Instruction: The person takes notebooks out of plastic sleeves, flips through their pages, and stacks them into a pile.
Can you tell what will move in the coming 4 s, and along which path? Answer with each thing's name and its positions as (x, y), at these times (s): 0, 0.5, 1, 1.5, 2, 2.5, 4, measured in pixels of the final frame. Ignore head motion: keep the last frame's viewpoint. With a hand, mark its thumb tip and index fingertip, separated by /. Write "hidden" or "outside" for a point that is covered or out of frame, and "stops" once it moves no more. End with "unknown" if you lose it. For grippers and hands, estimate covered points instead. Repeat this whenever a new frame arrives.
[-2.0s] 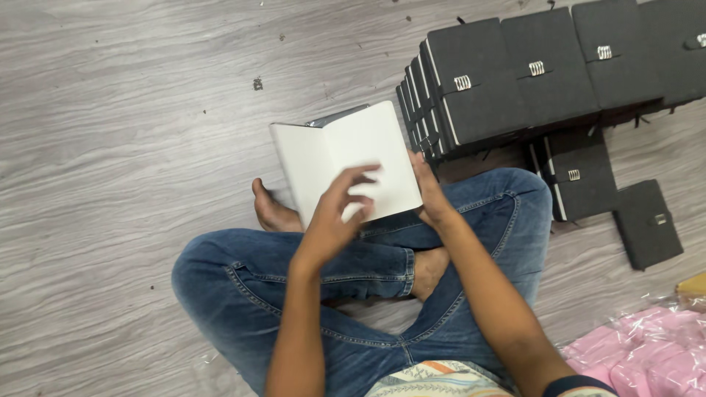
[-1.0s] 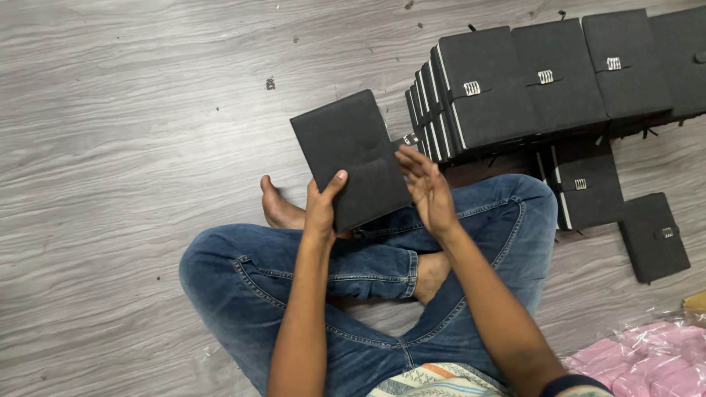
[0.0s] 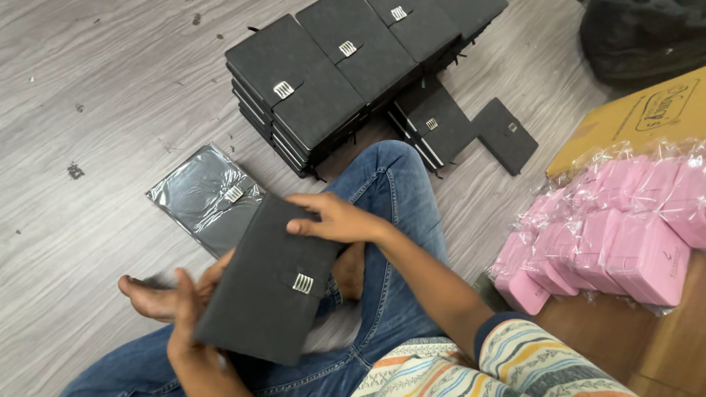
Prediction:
black notebook with metal clasp: (270, 281) (462, 125) (490, 108) (430, 119) (424, 123) (426, 125) (412, 145)
black notebook with metal clasp: (210, 201) (210, 201) (210, 201) (210, 201) (210, 201) (210, 201) (187, 284)
clear plastic sleeve: (210, 201) (210, 201) (210, 201) (210, 201) (210, 201) (210, 201) (187, 284)
left hand: (171, 288)/(227, 254) (123, 280)/(202, 233) (143, 265)/(183, 232) (132, 267)/(168, 236) (158, 256)/(177, 224) (163, 252)/(180, 222) (149, 274)/(167, 252)
right hand: (291, 234)/(279, 204) (494, 148)/(475, 146) (547, 80)/(539, 84) (420, 121)/(441, 87) (412, 147)/(424, 91) (416, 146)/(429, 91) (235, 255)/(216, 233)

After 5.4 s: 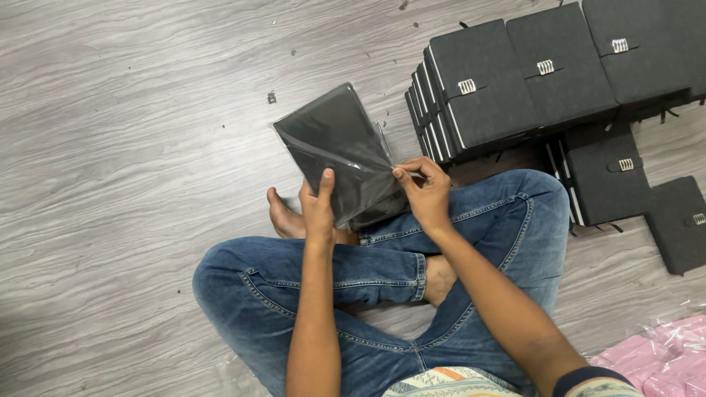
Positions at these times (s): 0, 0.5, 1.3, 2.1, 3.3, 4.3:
black notebook with metal clasp: (334, 154) (315, 156) (333, 180) (357, 178) (384, 200) (365, 202)
clear plastic sleeve: (336, 157) (326, 161) (264, 146) outside hidden hidden
left hand: (330, 172)/(330, 161) (292, 171)/(280, 178) (276, 189)/(269, 169) outside (366, 197)/(358, 186) (380, 218)/(339, 164)
right hand: (395, 170)/(398, 170) (396, 204)/(400, 201) (371, 200)/(360, 198) (385, 167)/(388, 164) (421, 155)/(399, 157) (401, 191)/(403, 185)

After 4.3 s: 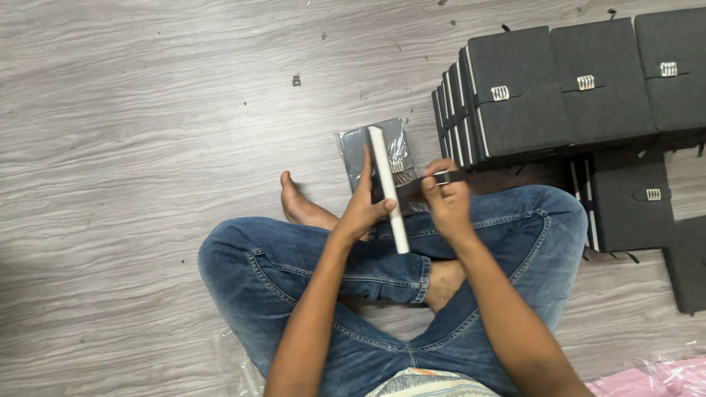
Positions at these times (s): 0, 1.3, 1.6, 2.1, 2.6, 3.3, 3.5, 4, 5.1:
black notebook with metal clasp: (386, 187) (390, 181) (387, 182) (388, 181) (384, 167) (364, 174) (363, 173) (368, 173) (364, 179)
left hand: (400, 205)/(363, 146) (367, 194)/(353, 142) (367, 192)/(356, 143) (367, 189)/(354, 144) (349, 165)/(349, 153) (344, 188)/(340, 152) (385, 185)/(374, 149) (355, 181)/(352, 160) (360, 176)/(353, 161)
right hand: (425, 180)/(428, 175) (415, 183)/(416, 156) (399, 188)/(415, 136) (396, 190)/(406, 145) (440, 161)/(409, 148) (437, 163)/(412, 148) (436, 164)/(408, 153) (386, 190)/(384, 167) (393, 186)/(403, 148)

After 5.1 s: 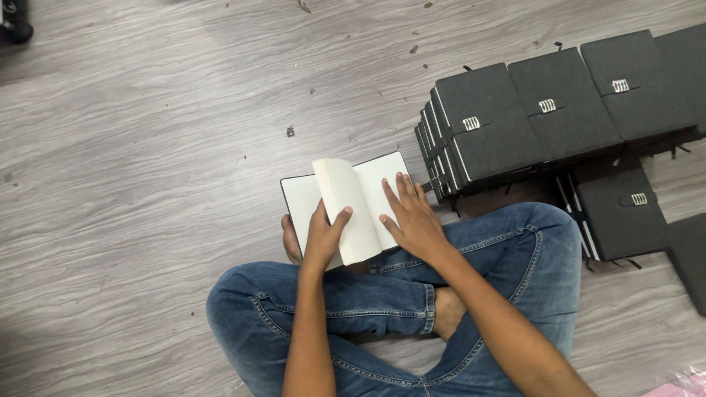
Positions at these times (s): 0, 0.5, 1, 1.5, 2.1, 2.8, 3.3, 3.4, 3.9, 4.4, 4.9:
left hand: (348, 209)/(342, 197) (358, 203)/(358, 185) (360, 206)/(350, 188) (361, 205)/(358, 196) (367, 208)/(364, 201) (364, 208)/(362, 201) (361, 206)/(360, 198) stops
right hand: (380, 216)/(385, 181) (377, 222)/(371, 190) (372, 236)/(364, 197) (371, 236)/(367, 197) (391, 203)/(385, 183) (423, 178)/(389, 180) stops

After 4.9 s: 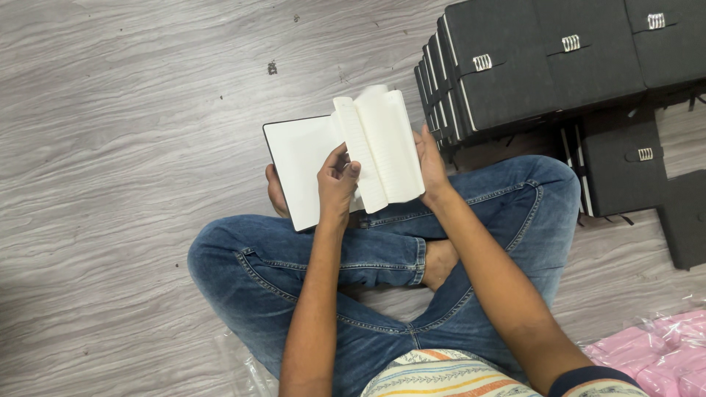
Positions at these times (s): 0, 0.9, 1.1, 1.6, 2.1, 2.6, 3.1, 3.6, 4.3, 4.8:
black notebook with metal clasp: (346, 159) (349, 161) (345, 159) (342, 166) (334, 168) (349, 164) (366, 154) (359, 157) (371, 163) (439, 208)
left hand: (360, 162)/(352, 144) (367, 160)/(362, 140) (319, 158)/(307, 135) (304, 153)/(294, 156) (293, 160)/(276, 145) (303, 155)/(291, 149) (344, 162)/(331, 142) (353, 158)/(345, 147) (368, 171)/(345, 143) (402, 198)/(401, 187)
right hand: (425, 125)/(389, 126) (410, 133)/(394, 128) (401, 164)/(417, 131) (333, 249)/(323, 205) (356, 196)/(382, 154) (365, 209)/(358, 176) (400, 170)/(413, 139) (419, 168)/(430, 153) (396, 160)/(408, 141) (434, 215)/(518, 156)

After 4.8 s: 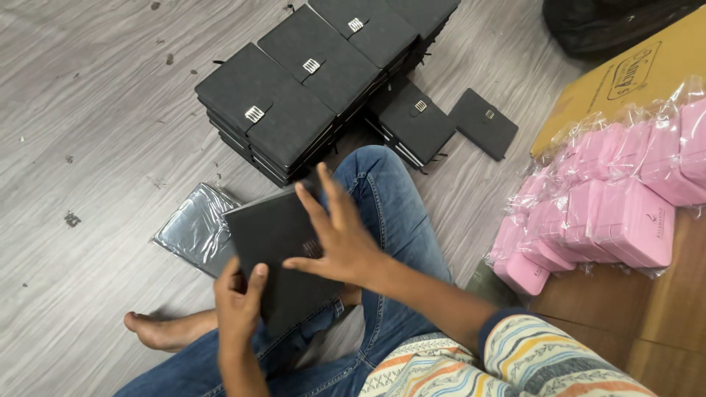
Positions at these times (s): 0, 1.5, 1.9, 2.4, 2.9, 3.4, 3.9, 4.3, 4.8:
black notebook with metal clasp: (287, 256) (404, 116) (401, 115) (410, 124) stops
black notebook in plastic sleeve: (205, 229) (205, 229) (205, 229) (205, 229) (240, 229) (245, 223) (234, 232) (240, 249) (206, 221)
left hand: (263, 265)/(261, 253) (251, 250)/(262, 226) (223, 258)/(233, 231) (192, 266)/(178, 262) (203, 268)/(178, 273) (181, 280)/(152, 271) (175, 279)/(212, 251) (157, 291)/(205, 261) (180, 279)/(187, 258)
right hand: (285, 266)/(302, 184) (393, 147)/(404, 93) (393, 148)/(400, 94) (293, 227)/(290, 210) (226, 251)/(227, 212) (233, 241)/(223, 200) (228, 296)/(201, 265) (229, 250)/(218, 202) (223, 255)/(217, 214)

